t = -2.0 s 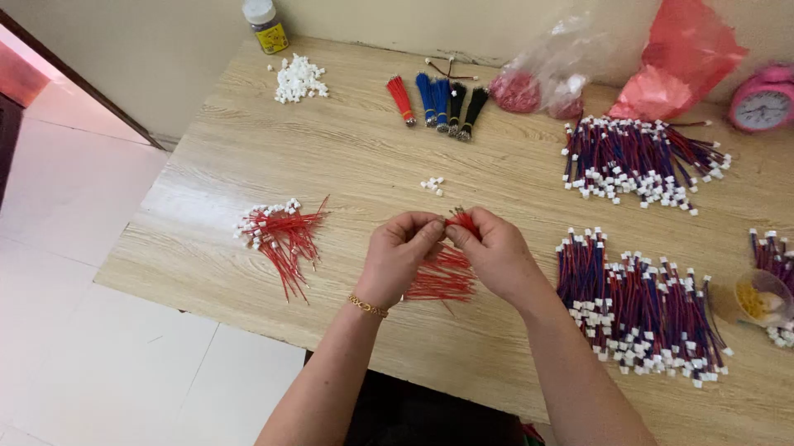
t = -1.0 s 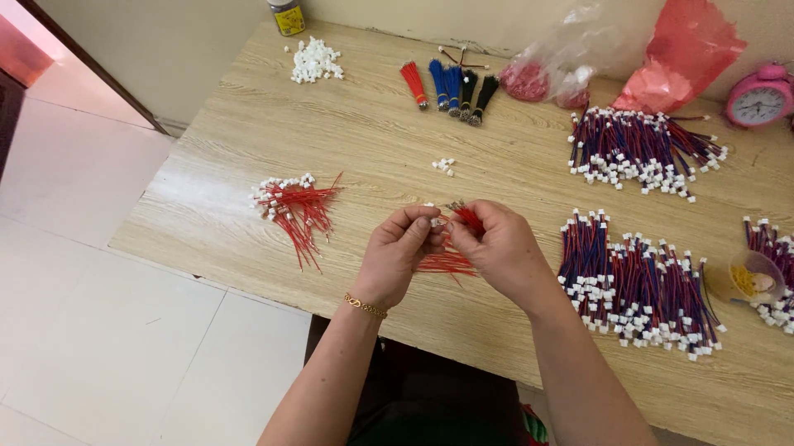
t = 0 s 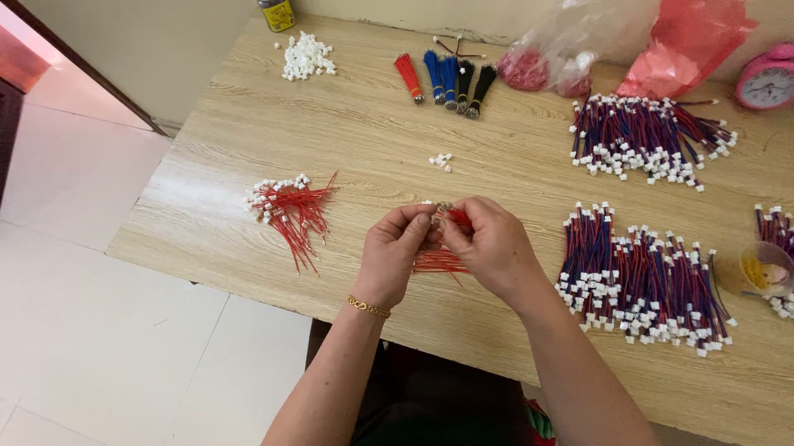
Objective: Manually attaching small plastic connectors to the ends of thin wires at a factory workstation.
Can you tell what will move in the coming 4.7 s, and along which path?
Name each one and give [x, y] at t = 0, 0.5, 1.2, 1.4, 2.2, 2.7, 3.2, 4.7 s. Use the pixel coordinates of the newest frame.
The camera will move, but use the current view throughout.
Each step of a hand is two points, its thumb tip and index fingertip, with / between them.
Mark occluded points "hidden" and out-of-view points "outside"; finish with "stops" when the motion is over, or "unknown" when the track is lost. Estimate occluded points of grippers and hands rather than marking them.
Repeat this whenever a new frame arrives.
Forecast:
bundle of red wires with metal tips: [458, 218] [457, 206] [505, 175] [503, 175] [494, 195] [492, 201] [486, 199] [519, 181]
left hand: [426, 216]/[434, 209] [431, 211]/[436, 207] [449, 168]/[449, 171] [453, 174]/[455, 172] [459, 200]/[459, 197] [448, 199]/[459, 192] [449, 199]/[458, 192] [429, 165]/[426, 161]
right hand: [443, 223]/[449, 218] [443, 207]/[450, 210] [495, 176]/[492, 185] [495, 178]/[492, 187] [476, 198]/[475, 201] [475, 205]/[476, 212] [469, 203]/[473, 212] [505, 183]/[504, 190]

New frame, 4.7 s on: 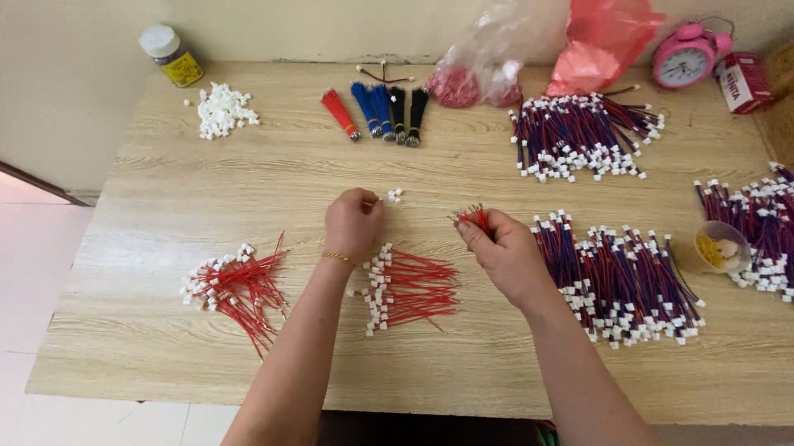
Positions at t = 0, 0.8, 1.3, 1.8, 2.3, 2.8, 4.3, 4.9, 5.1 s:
bundle of red wires with metal tips: [475, 221] [501, 294] [492, 325] [489, 331] [484, 315] [475, 267] [493, 277] [497, 290] [494, 292]
small white connector: hidden [449, 291] [440, 302] [440, 304] [441, 296] hidden hidden hidden hidden
left hand: [379, 207]/[376, 203] [440, 291]/[456, 277] [429, 306]/[441, 288] [429, 306]/[441, 289] [431, 296]/[442, 281] [405, 267]/[411, 257] [445, 267]/[449, 261] [449, 284]/[451, 264] [445, 283]/[448, 264]
right hand: [462, 226]/[463, 232] [464, 304]/[472, 303] [466, 327]/[470, 327] [463, 333]/[469, 333] [465, 318]/[471, 318] [458, 268]/[450, 269] [469, 284]/[466, 279] [476, 298]/[481, 298] [472, 303]/[478, 300]

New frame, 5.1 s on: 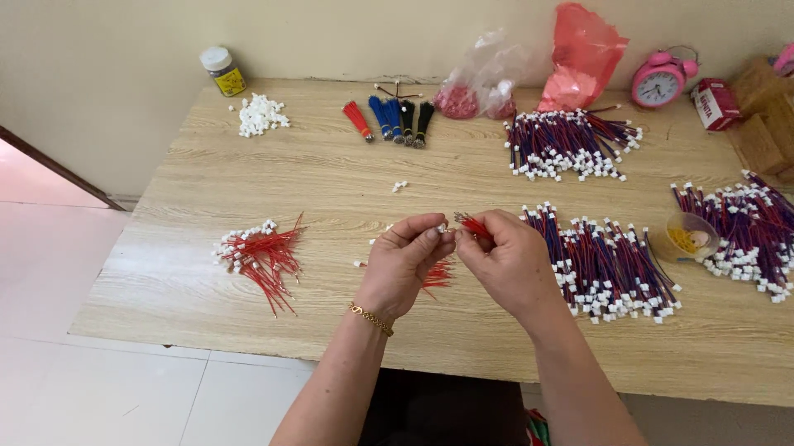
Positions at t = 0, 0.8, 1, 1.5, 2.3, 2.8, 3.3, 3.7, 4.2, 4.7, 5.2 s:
bundle of red wires with metal tips: [474, 227] [454, 220] [487, 198] [464, 203] [462, 231] [473, 234] [463, 234] [447, 224] [473, 201] [461, 207] [450, 228]
small white connector: hidden hidden hidden hidden [439, 235] [433, 233] [437, 236] [425, 225] [413, 213] [404, 205] [404, 205]
left hand: [437, 232]/[440, 218] [417, 230]/[418, 220] [391, 220]/[387, 212] [401, 189]/[394, 188] [434, 236]/[437, 235] [425, 234]/[437, 222] [427, 235]/[436, 229] [427, 227]/[432, 222] [399, 199]/[393, 182] [396, 206]/[393, 206] [427, 230]/[427, 224]
right hand: [455, 235]/[461, 235] [441, 225]/[441, 239] [479, 199]/[468, 210] [457, 208]/[453, 213] [443, 234]/[442, 237] [453, 245]/[456, 241] [449, 242]/[454, 242] [435, 230]/[438, 233] [471, 206]/[464, 216] [459, 215]/[454, 218] [440, 234]/[439, 231]

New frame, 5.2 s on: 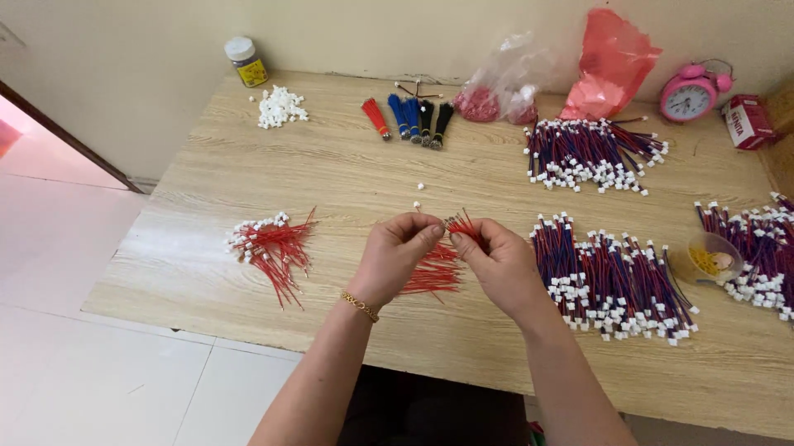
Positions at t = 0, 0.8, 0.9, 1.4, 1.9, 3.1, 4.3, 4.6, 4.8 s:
bundle of red wires with metal tips: [464, 228] [480, 228] [478, 228] [467, 235] [466, 234] [496, 201] [461, 228] [478, 230] [474, 233]
small white connector: [421, 186] [421, 186] [421, 186] [421, 186] [421, 186] [421, 186] [451, 225] [454, 234] [457, 235]
left hand: [441, 229]/[441, 223] [428, 221]/[438, 219] [428, 221]/[438, 220] [426, 222]/[437, 223] [424, 225]/[435, 226] [407, 220]/[404, 218] [447, 226]/[447, 226] [449, 236]/[450, 234] [453, 235]/[454, 234]
right hand: [454, 233]/[453, 230] [458, 237]/[460, 236] [457, 239]/[459, 238] [449, 237]/[457, 237] [449, 239]/[456, 237] [487, 201]/[480, 210] [459, 232]/[458, 234] [462, 233]/[461, 234] [464, 238]/[462, 246]

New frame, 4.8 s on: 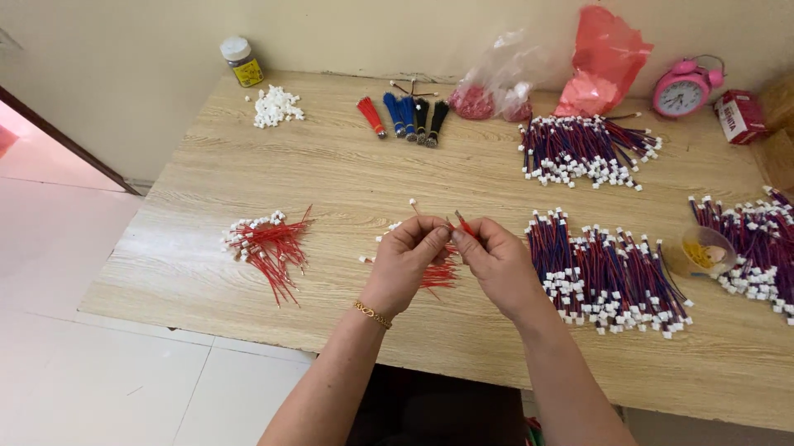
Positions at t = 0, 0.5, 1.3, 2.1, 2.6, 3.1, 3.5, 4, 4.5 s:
bundle of red wires with metal tips: [465, 227] [478, 225] [478, 228] [467, 233] [489, 214] [493, 224] [492, 235] stops
bunch of red wires with white connectors: [435, 270] [435, 270] [435, 270] [435, 270] [435, 270] [435, 270] [420, 265] [398, 256] [322, 198]
left hand: [445, 230]/[447, 228] [441, 232]/[445, 224] [435, 234]/[437, 223] [441, 240]/[442, 230] [417, 221]/[419, 212] [446, 239]/[437, 213] [424, 318]/[412, 244] [413, 256]/[407, 252] [328, 200]/[332, 196]
right hand: [456, 232]/[454, 240] [457, 230]/[459, 230] [460, 238]/[460, 238] [456, 236]/[459, 236] [478, 215]/[469, 222] [482, 226]/[472, 231] [483, 236]/[473, 243] stops

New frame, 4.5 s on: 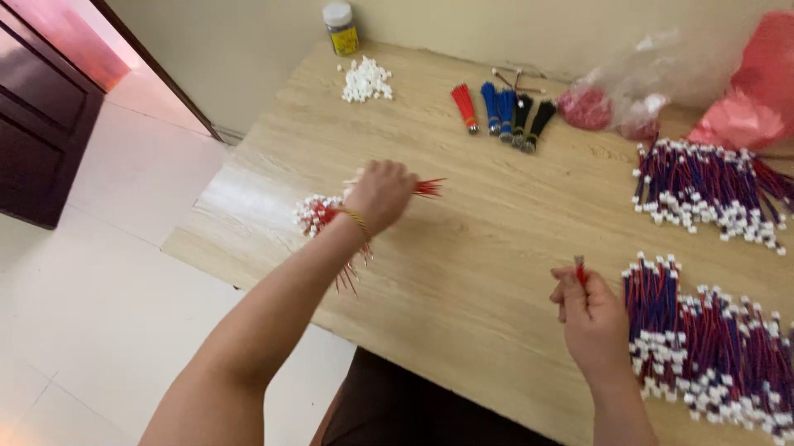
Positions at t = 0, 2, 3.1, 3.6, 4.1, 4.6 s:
bundle of red wires with metal tips: [581, 273] [533, 280] [529, 235] [557, 269] [562, 286] [552, 274]
bunch of red wires with white connectors: [399, 187] [343, 187] stops
handful of small white connectors: hidden [385, 85] [446, 154] [459, 221] stops
left hand: [404, 190]/[408, 186] [382, 66]/[378, 57] [451, 170]/[453, 165] [460, 186]/[460, 176] [472, 192]/[475, 175] [434, 115]/[436, 103]
right hand: [570, 275]/[555, 275] [530, 280]/[529, 273] [529, 237]/[532, 238] [555, 269]/[555, 269] [554, 287]/[554, 286] [549, 275]/[549, 270]

